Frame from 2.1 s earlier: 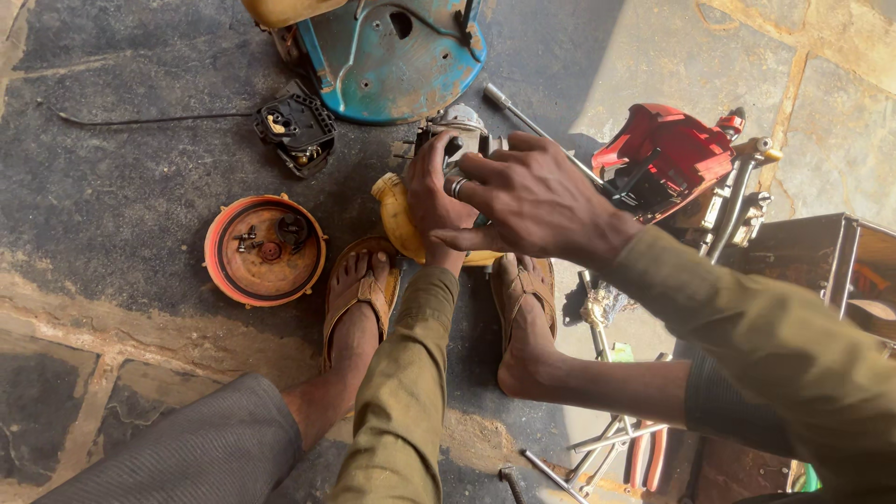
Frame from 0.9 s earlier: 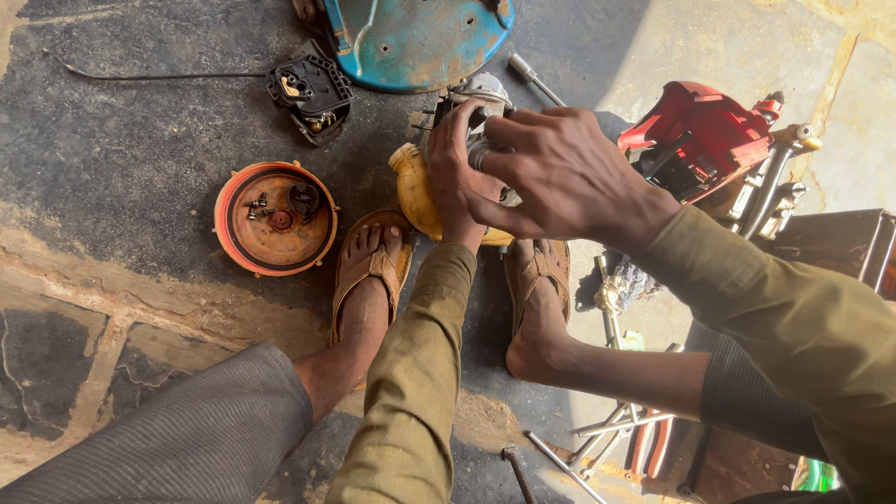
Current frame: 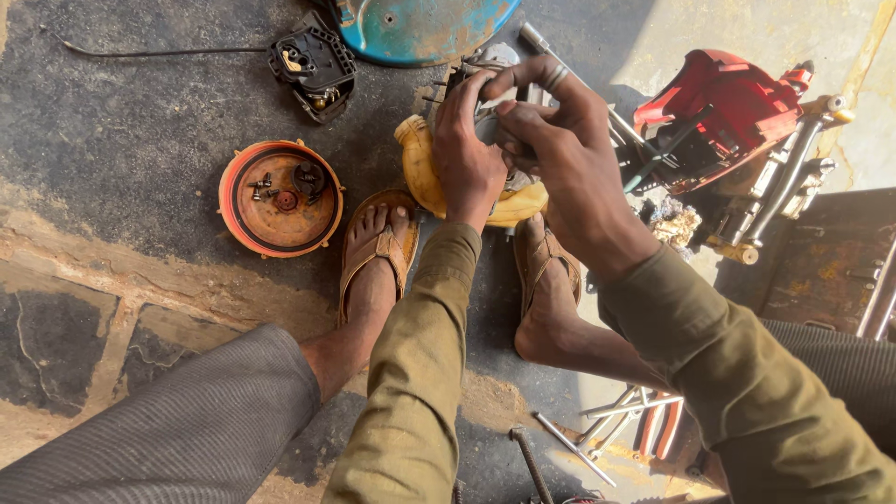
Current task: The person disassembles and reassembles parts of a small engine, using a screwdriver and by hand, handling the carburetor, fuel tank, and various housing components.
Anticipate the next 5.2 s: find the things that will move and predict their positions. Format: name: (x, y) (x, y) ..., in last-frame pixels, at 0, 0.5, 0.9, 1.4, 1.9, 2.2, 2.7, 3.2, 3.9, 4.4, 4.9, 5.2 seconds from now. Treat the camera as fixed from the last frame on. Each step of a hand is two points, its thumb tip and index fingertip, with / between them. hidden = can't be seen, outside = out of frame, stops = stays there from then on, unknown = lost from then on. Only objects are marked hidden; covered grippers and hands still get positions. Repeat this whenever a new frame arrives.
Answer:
small grey metal engine: (489, 119) (484, 111) (497, 123) (494, 116) (493, 122) (496, 137) (501, 151) (504, 189) (505, 191) (495, 199) (503, 173) (500, 154)
yellow plastic fuel tank: (424, 174) (424, 174) (424, 174) (424, 174) (412, 171) (450, 207) (452, 213) (420, 163) stops
green T-handle screwdriver: (515, 129) (517, 133) (536, 149) (529, 150) (542, 146) (529, 142) (515, 149) (520, 160) hidden hidden (527, 130) (549, 85)
left hand: (504, 121)/(487, 74) (518, 117)/(484, 77) (519, 111)/(483, 78) (521, 106)/(472, 62) (513, 99)/(475, 69) (458, 82)/(479, 53) (497, 97)/(505, 85) (492, 112)/(489, 78) (490, 108)/(488, 87) (495, 111)/(495, 96) (498, 105)/(501, 95) (505, 99)/(512, 99)
right hand: (505, 118)/(496, 106) (496, 118)/(489, 129) (531, 104)/(522, 115) (547, 104)/(539, 109) (528, 76)/(518, 93) (523, 70)/(522, 97) (507, 91)/(506, 103) (456, 159)/(459, 186) (438, 130)/(448, 151) (453, 134)/(451, 151) (455, 116)/(462, 133) (510, 48)/(520, 65)

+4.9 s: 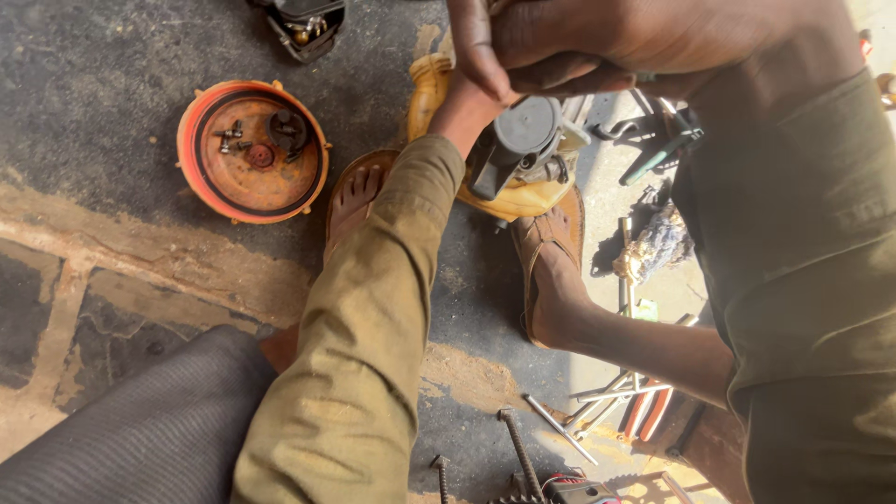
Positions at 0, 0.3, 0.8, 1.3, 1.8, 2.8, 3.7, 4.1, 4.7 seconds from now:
small grey metal engine: (529, 123) (531, 99) (534, 94) (536, 105) (563, 85) (560, 83) (538, 87) (539, 98) (529, 92)
green T-handle screwdriver: (623, 77) (652, 4) outside (605, 21) (654, 15) (636, 31) (723, 111) (696, 112) hidden
left hand: (533, 34)/(538, 21) (547, 27)/(556, 27) (542, 28)/(554, 29) (551, 43)/(542, 13) (586, 116)/(550, 5) (577, 125)/(543, 44) (570, 128)/(532, 36) (575, 129)/(531, 42) (568, 133)/(520, 48)
right hand: (517, 46)/(523, 75) outside outside (565, 9)/(567, 31) outside outside/(570, 3) (603, 71)/(626, 100) (580, 73)/(601, 102) (553, 101)/(563, 123)

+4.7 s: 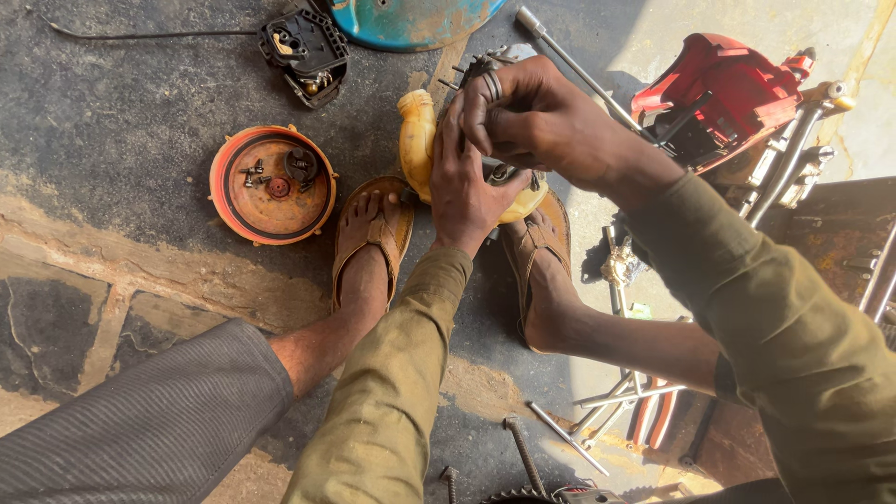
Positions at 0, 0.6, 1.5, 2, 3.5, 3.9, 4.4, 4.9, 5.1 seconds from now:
small grey metal engine: (490, 140) (492, 137) (497, 151) (500, 124) (496, 141) (493, 146) (479, 148) (479, 134) (467, 128)
yellow plastic fuel tank: (417, 151) (417, 151) (417, 151) (417, 151) (432, 186) (426, 189) (405, 204) (407, 204) (402, 192)
green T-handle screwdriver: hidden hidden hidden (573, 145) (632, 94) stops
left hand: (528, 171)/(477, 107) (529, 172)/(476, 104) (525, 161)/(472, 104) (524, 163)/(477, 96) (444, 173)/(421, 144) (436, 179)/(416, 150) (383, 186)/(385, 168) (388, 190)/(389, 192) (377, 190)/(381, 190)
right hand: (481, 140)/(488, 155) (480, 126)/(478, 134) (464, 125)/(465, 141) (563, 165)/(547, 157) (543, 117)/(547, 115) (533, 140)/(533, 125) (508, 148)/(524, 92) (508, 161)/(526, 62) (497, 168)/(516, 58)

